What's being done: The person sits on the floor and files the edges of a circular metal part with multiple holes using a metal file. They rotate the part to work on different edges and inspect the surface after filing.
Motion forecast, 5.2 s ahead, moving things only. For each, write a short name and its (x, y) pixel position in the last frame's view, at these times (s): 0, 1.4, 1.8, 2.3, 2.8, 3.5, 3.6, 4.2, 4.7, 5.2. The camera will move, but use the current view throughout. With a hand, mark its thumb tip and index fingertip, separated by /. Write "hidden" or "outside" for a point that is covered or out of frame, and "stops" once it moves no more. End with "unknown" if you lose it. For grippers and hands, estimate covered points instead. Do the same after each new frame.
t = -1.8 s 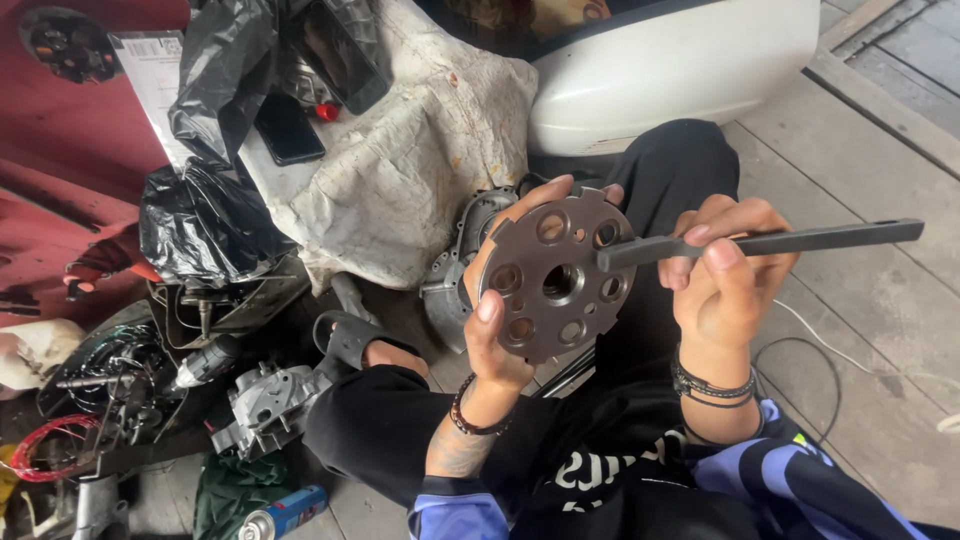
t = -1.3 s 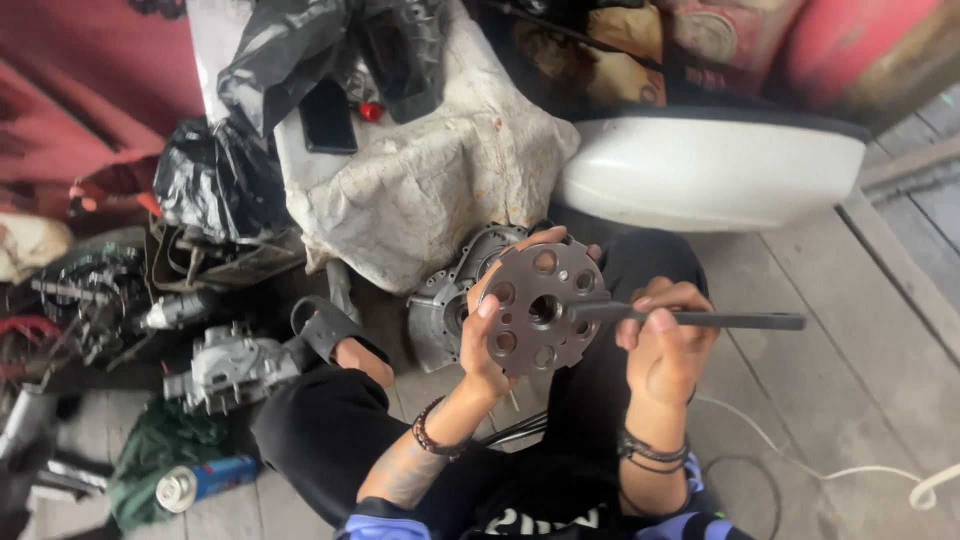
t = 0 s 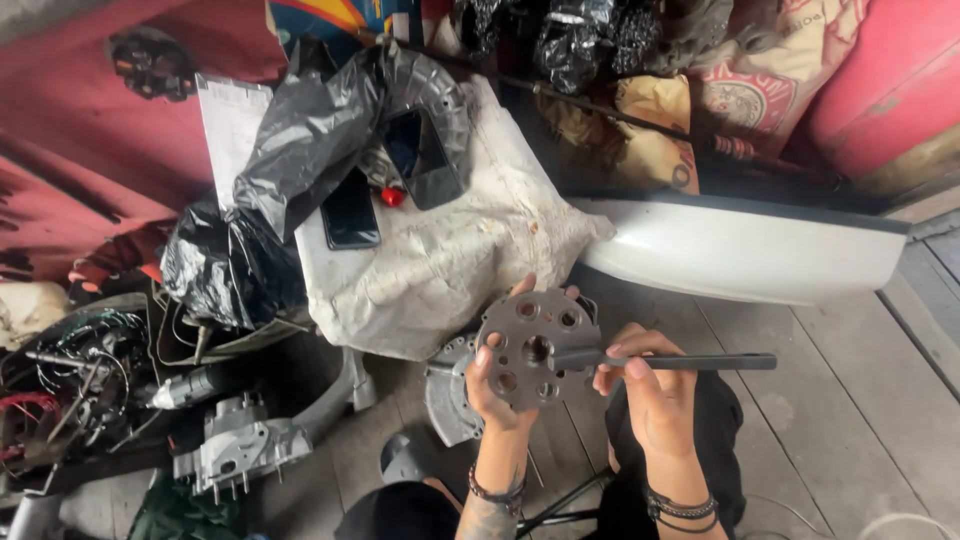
round metal disc with holes: (537, 351) outside outside outside outside outside outside outside stops
long dark metal file: (667, 361) outside outside outside outside outside outside outside outside outside
left hand: (484, 345)/(532, 279) outside outside outside outside outside outside outside outside outside
right hand: (630, 359)/(611, 361) outside outside outside outside outside outside outside outside outside

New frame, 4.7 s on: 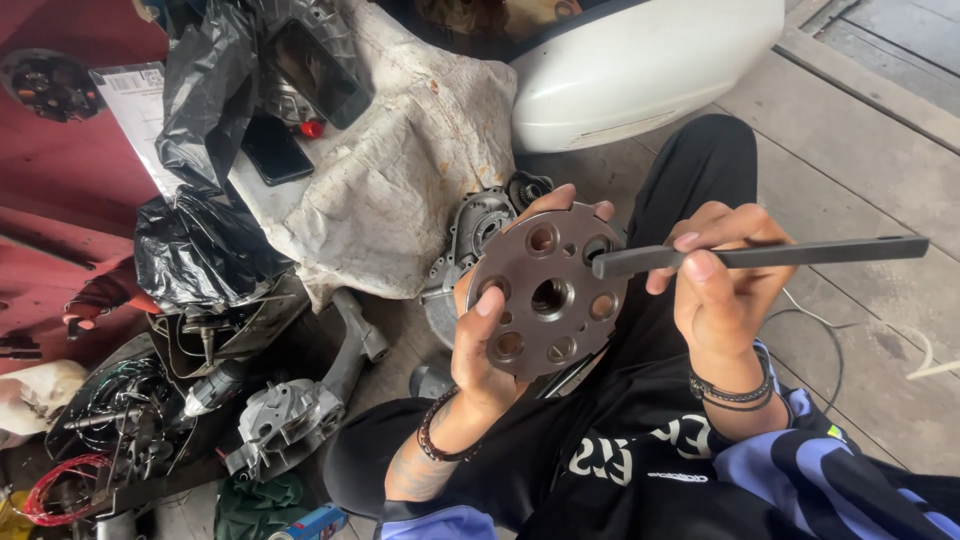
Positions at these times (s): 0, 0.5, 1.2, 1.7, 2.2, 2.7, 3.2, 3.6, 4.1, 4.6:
long dark metal file: (761, 256) (741, 273) (744, 270) (764, 256) (745, 271) (755, 257) (746, 267) (744, 267) (757, 260) (744, 268)
right hand: (696, 250)/(689, 252) (671, 271)/(667, 267) (674, 267)/(668, 265) (696, 248)/(694, 250) (674, 269)/(669, 266) (690, 255)/(683, 254) (677, 265)/(673, 262) (670, 267)/(667, 264) (689, 258)/(687, 257) (676, 269)/(672, 266)

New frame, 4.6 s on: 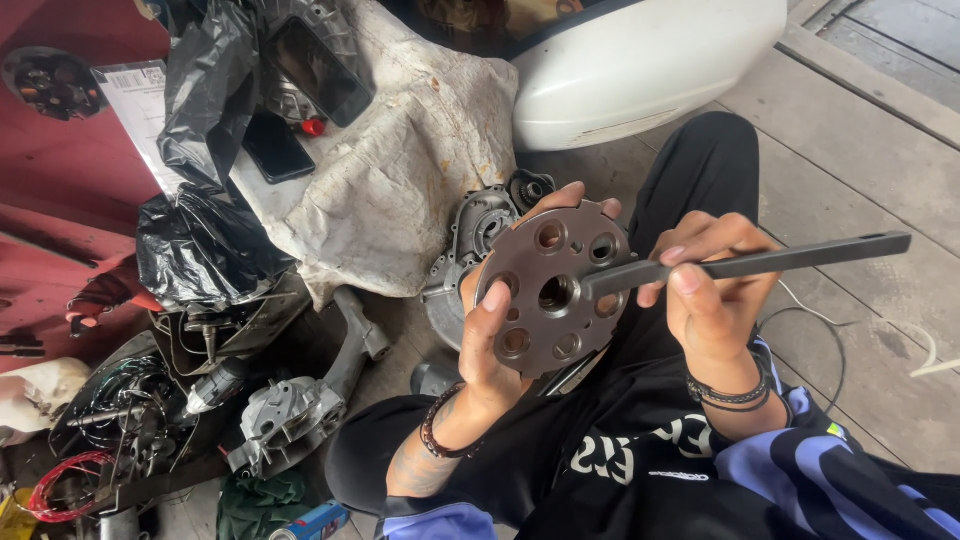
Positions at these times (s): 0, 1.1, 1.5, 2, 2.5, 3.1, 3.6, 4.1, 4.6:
long dark metal file: (747, 264) (741, 269) (744, 266) (747, 263) (743, 267) (758, 257) (749, 265) (761, 257) (771, 254)
left hand: (501, 285)/(575, 215) (501, 285)/(577, 213) (503, 284)/(578, 204) (503, 285)/(581, 213) (504, 282)/(579, 203) (509, 282)/(585, 214) (506, 288)/(590, 222) (508, 284)/(586, 213) (510, 288)/(592, 224)
right hand: (678, 266)/(674, 263) (671, 272)/(667, 269) (677, 267)/(672, 264) (681, 264)/(677, 261) (671, 270)/(669, 266) (693, 251)/(690, 255) (684, 263)/(681, 262) (696, 253)/(693, 253) (710, 248)/(707, 251)

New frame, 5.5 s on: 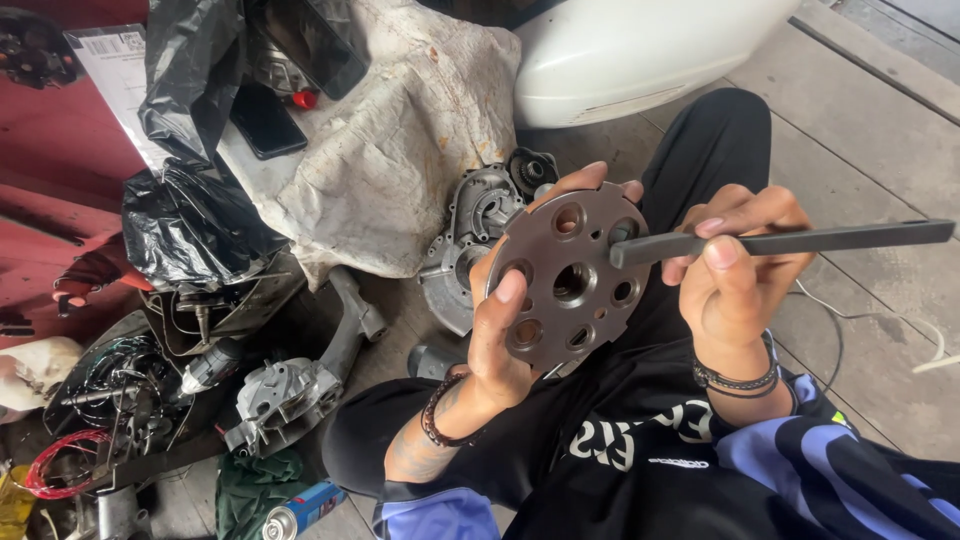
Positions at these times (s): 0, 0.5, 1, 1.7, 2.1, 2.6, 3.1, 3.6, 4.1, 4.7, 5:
long dark metal file: (783, 241) (762, 255) (774, 247) (768, 255) (768, 257) (771, 250) (772, 254) (762, 260) (768, 253) stops
right hand: (719, 232)/(711, 237) (694, 253)/(691, 252) (710, 243)/(708, 245) (701, 251)/(697, 249) (708, 250)/(704, 248) (716, 244)/(714, 245) (714, 251)/(713, 247) (693, 260)/(692, 256) (705, 253)/(706, 248) (719, 248)/(715, 246) (717, 247)/(716, 247)

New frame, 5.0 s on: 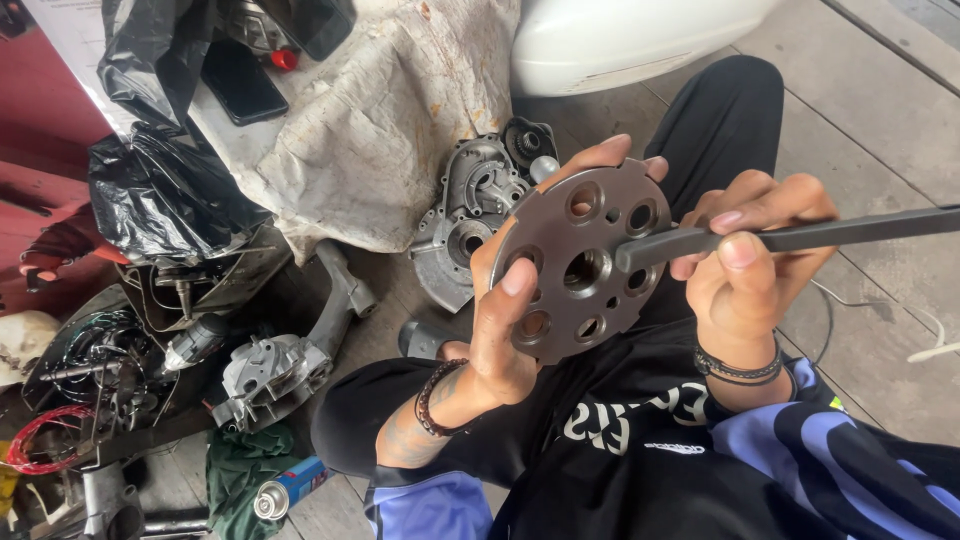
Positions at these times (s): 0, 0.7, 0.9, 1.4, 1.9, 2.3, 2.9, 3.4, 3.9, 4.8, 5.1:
round metal disc with holes: (583, 264) (579, 266) (579, 265) (577, 264) (577, 266) (577, 265) (572, 264) (569, 265) (569, 262) (397, 82) (396, 107)
long dark metal file: (792, 237) (786, 242) (784, 243) (784, 244) (780, 247) (777, 248) (765, 257) (768, 255) (773, 250) outside (504, 22)
left hand: (524, 263)/(625, 179) (522, 266)/(624, 189) (521, 265)/(623, 180) (519, 266)/(624, 188) (522, 266)/(624, 172) (521, 264)/(622, 171) (520, 267)/(627, 176) (515, 274)/(618, 174) (509, 259)/(609, 167) (318, 89)/(383, 55) (343, 108)/(387, 105)
right hand: (736, 229)/(732, 227) (733, 234)/(729, 229) (729, 237)/(724, 232) (732, 233)/(733, 232) (732, 235)/(735, 235) (728, 240)/(728, 237) (703, 256)/(708, 250) (724, 248)/(722, 245) (721, 242)/(723, 241) outside (491, 5)/outside

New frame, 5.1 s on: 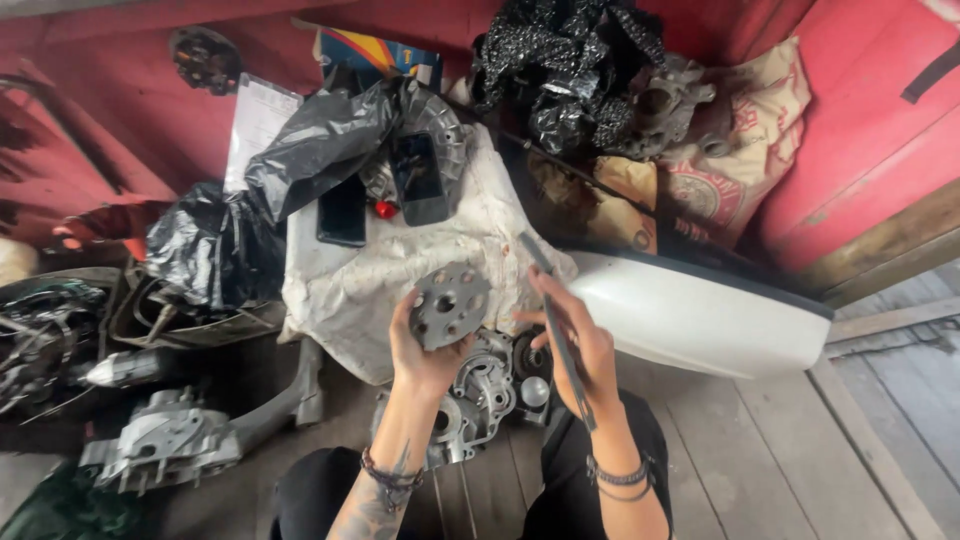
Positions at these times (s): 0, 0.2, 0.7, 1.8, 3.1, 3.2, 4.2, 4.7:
round metal disc with holes: (449, 305) (447, 310) (457, 311) (428, 316) stops
long dark metal file: (558, 333) (542, 358) (504, 353) (448, 363) (450, 357) (448, 361) (431, 377) (450, 355)
left hand: (409, 289)/(442, 295) (395, 285)/(441, 285) (407, 293)/(441, 294) (399, 304)/(435, 318) stops
right hand: (555, 317)/(541, 278) (539, 344)/(517, 305) (494, 338)/(499, 335) (453, 371)/(455, 364) (455, 367)/(455, 357) (453, 373)/(453, 365) (439, 388)/(436, 385) (457, 363)/(455, 362)

